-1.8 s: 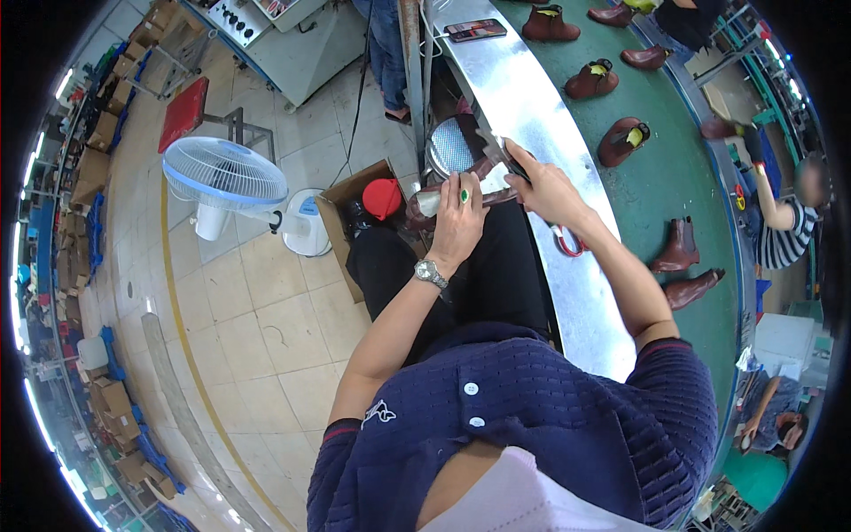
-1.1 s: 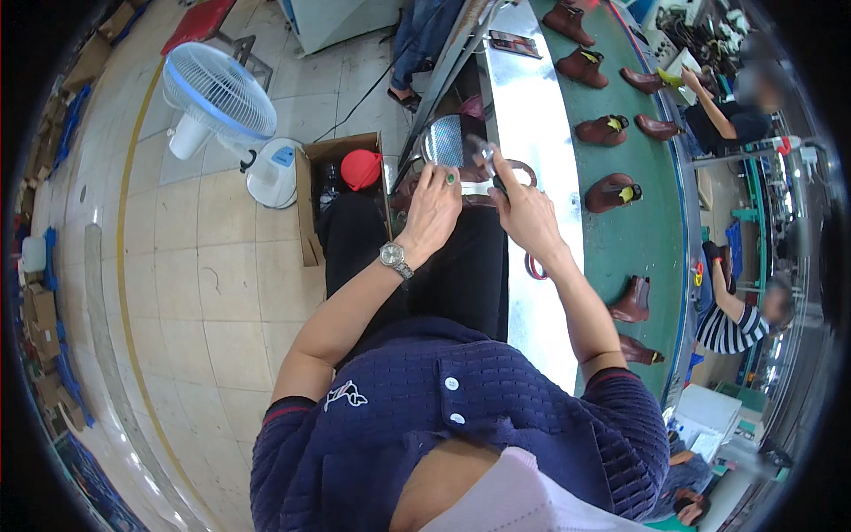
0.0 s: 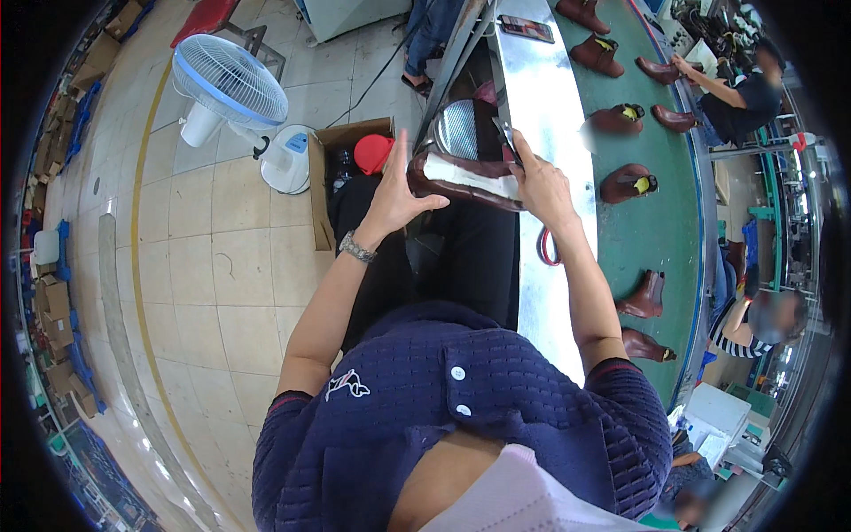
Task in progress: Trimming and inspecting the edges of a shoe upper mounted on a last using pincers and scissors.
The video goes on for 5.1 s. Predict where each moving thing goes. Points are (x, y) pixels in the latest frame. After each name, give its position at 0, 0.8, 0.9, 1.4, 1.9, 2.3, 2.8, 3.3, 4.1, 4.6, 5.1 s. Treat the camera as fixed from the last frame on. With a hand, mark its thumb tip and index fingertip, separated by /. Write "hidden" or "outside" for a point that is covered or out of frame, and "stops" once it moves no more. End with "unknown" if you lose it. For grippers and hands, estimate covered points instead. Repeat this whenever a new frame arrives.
brown leather boot on a last: (465, 181) (434, 225) (441, 219) (469, 203) (519, 208) (628, 268) (639, 275) stops
brown leather boot on a last: (628, 184) (628, 184) (628, 184) (628, 184) (628, 184) (628, 184) (627, 193) (621, 251) (435, 242) (399, 240) (435, 243)
green-handled pincers: (511, 146) (510, 206) (532, 234) (529, 263) (541, 287) (541, 287) (541, 287) (541, 287) (535, 284) (537, 301) (496, 246)
left hand: (443, 200)/(404, 132) (441, 231)/(426, 191) (449, 249)/(425, 182) (448, 271)/(431, 169) (493, 262)/(485, 210) (485, 269)/(492, 233) (476, 269)/(485, 245) (507, 283)/(518, 220) (436, 298)/(413, 199) (401, 245)/(389, 212) (447, 209)/(432, 188)
right hand: (512, 172)/(512, 134) (493, 232)/(509, 191) (517, 249)/(539, 218) (525, 280)/(534, 255) (493, 280)/(529, 225) (611, 278)/(628, 282) (620, 197)/(628, 197) (660, 212)/(655, 222) (535, 286)/(547, 268) (537, 290)/(537, 278) (497, 251)/(488, 216)

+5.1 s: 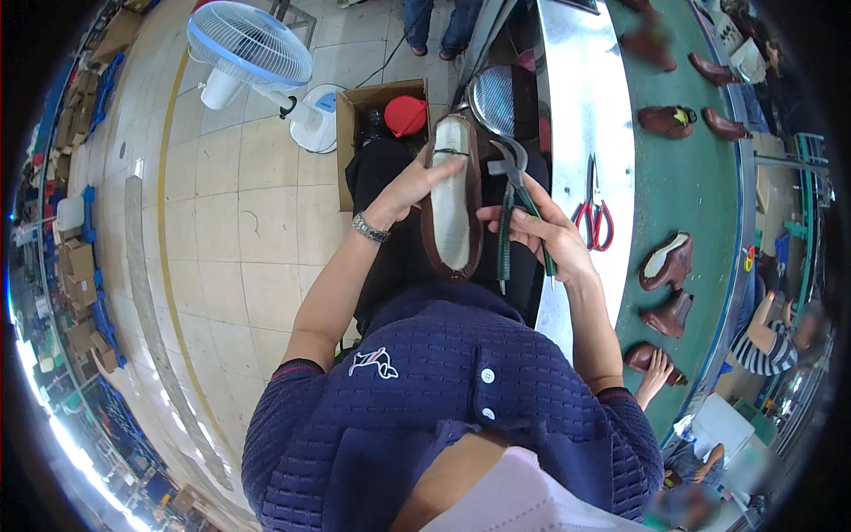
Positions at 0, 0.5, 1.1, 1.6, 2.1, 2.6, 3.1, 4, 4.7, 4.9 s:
green-handled pincers: (516, 206) (502, 169) (497, 172) (504, 98) (484, 128) (536, 136) (565, 268) (568, 256) stops
red-handled scissors: (592, 213) (592, 213) (592, 213) (592, 213) (592, 213) (592, 213) (592, 213) (497, 227) (490, 224) (489, 216)
left hand: (467, 165)/(455, 144) (455, 132)/(461, 115) (456, 128)/(463, 117) (459, 122)/(466, 116) (455, 124)/(462, 115) (457, 151)/(445, 123) (437, 162)/(427, 124) (441, 174)/(429, 186) stops
right hand: (517, 212)/(511, 175) (499, 166)/(490, 142) (495, 175)/(494, 141) (506, 133)/(502, 85) (501, 145)/(486, 101) (530, 168)/(541, 123) (569, 267)/(586, 249) (530, 241)/(488, 258) (511, 210)/(475, 248) (505, 201)/(485, 247)

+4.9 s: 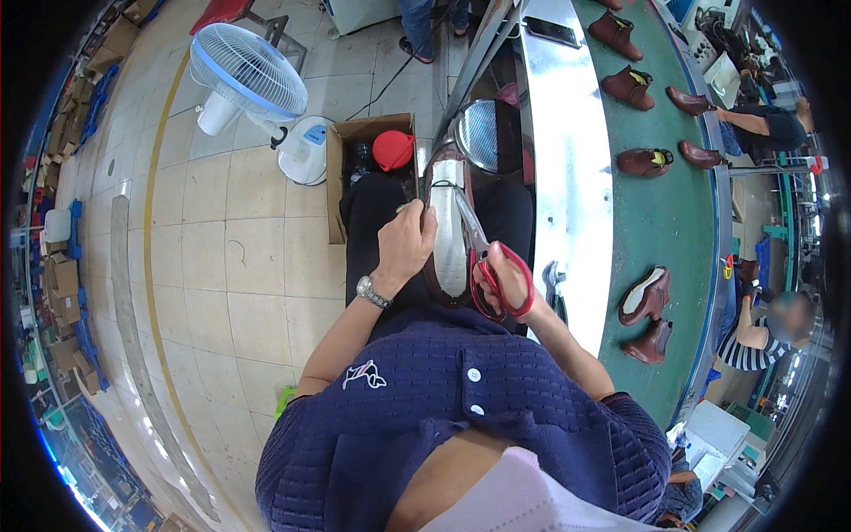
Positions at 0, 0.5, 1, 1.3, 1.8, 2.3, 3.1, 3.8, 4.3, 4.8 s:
green-handled pincers: (555, 289) (555, 289) (555, 289) (564, 289) (545, 297) (512, 253) (467, 217) (449, 177) (431, 179) (433, 205)
red-handled scissors: (489, 258) (559, 251) (591, 235) (583, 233) stops
left hand: (434, 211)/(421, 220) (445, 187)/(440, 175) (353, 149)/(347, 137) (332, 148)/(324, 138) (346, 167)/(323, 158) (432, 207)/(406, 218) (424, 189)/(444, 192) (436, 199)/(439, 181) (419, 209)/(432, 201) (436, 238)/(429, 210)
right hand: (497, 240)/(477, 282) (540, 256)/(550, 262) (576, 265)/(587, 261) (548, 297)/(564, 288) (544, 289)/(547, 282) (511, 258)/(508, 226) (477, 238)/(453, 202) (456, 192)/(429, 151) (459, 208)/(420, 165) (456, 231)/(417, 192)

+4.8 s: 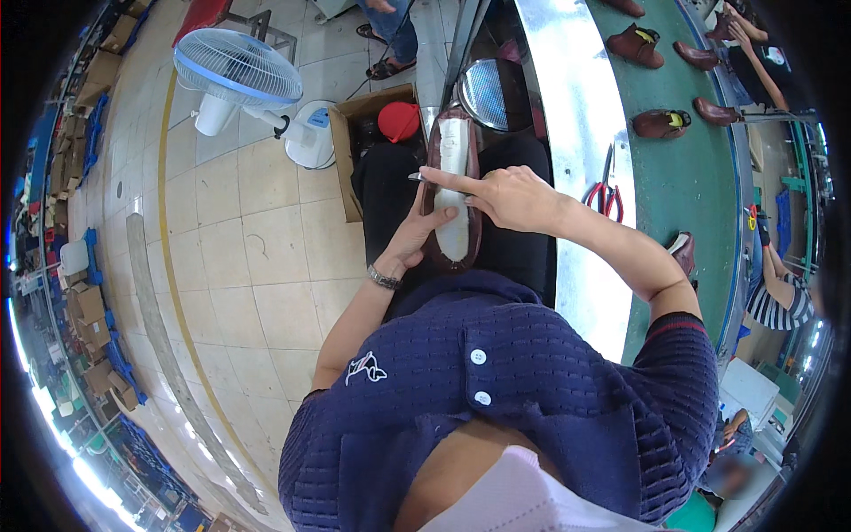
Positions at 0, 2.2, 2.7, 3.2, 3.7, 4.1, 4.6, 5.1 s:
brown leather boot on a last: (452, 193) (506, 138) (504, 144) (501, 135) (502, 133) (499, 131) (503, 127) (497, 122)
green-handled pincers: (443, 184) (558, 170) (549, 172) (565, 146) (555, 129) (538, 124) (522, 124) (502, 111)
left hand: (453, 211)/(443, 182) (530, 112)/(509, 114) (507, 167)/(512, 120) (511, 162)/(510, 123) (515, 158)/(513, 121) (514, 157)/(508, 124) (516, 152)/(507, 115) (479, 151)/(476, 115)
right hand: (473, 202)/(427, 167) (554, 166)/(557, 138) (537, 180)/(546, 144) (567, 155)/(555, 114) (553, 132)/(555, 96) (542, 142)/(542, 97) (537, 144)/(535, 96) (512, 140)/(509, 90)

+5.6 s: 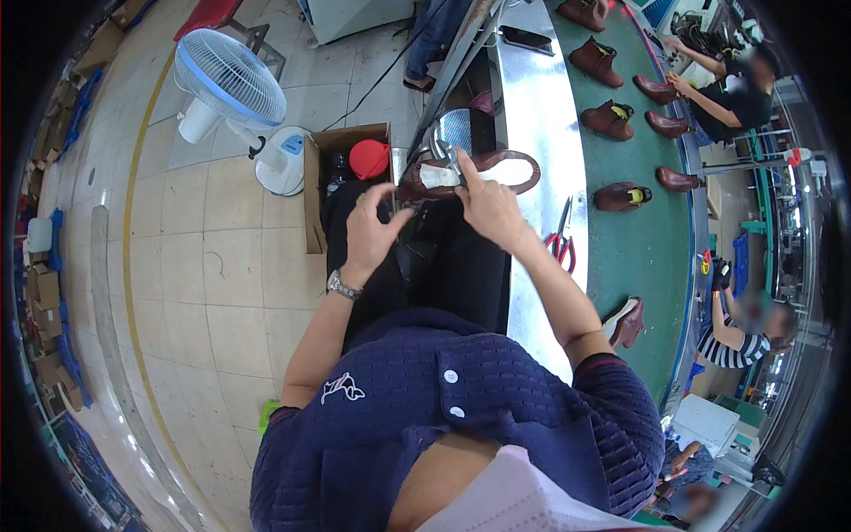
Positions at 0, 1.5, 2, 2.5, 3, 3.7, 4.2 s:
brown leather boot on a last: (471, 174) (436, 211) (541, 238) (618, 264) hidden hidden hidden
green-handled pincers: (452, 160) (542, 296) stops
left hand: (411, 214)/(395, 191) (433, 281)/(412, 191) (523, 289)/(539, 232) (725, 451)/(737, 447) unknown
right hand: (462, 189)/(464, 145) (458, 272)/(471, 233) (529, 281)/(529, 266) (615, 258)/(628, 260) (602, 187)/(620, 185) (526, 64)/(539, 57) (597, 89)/(600, 84)

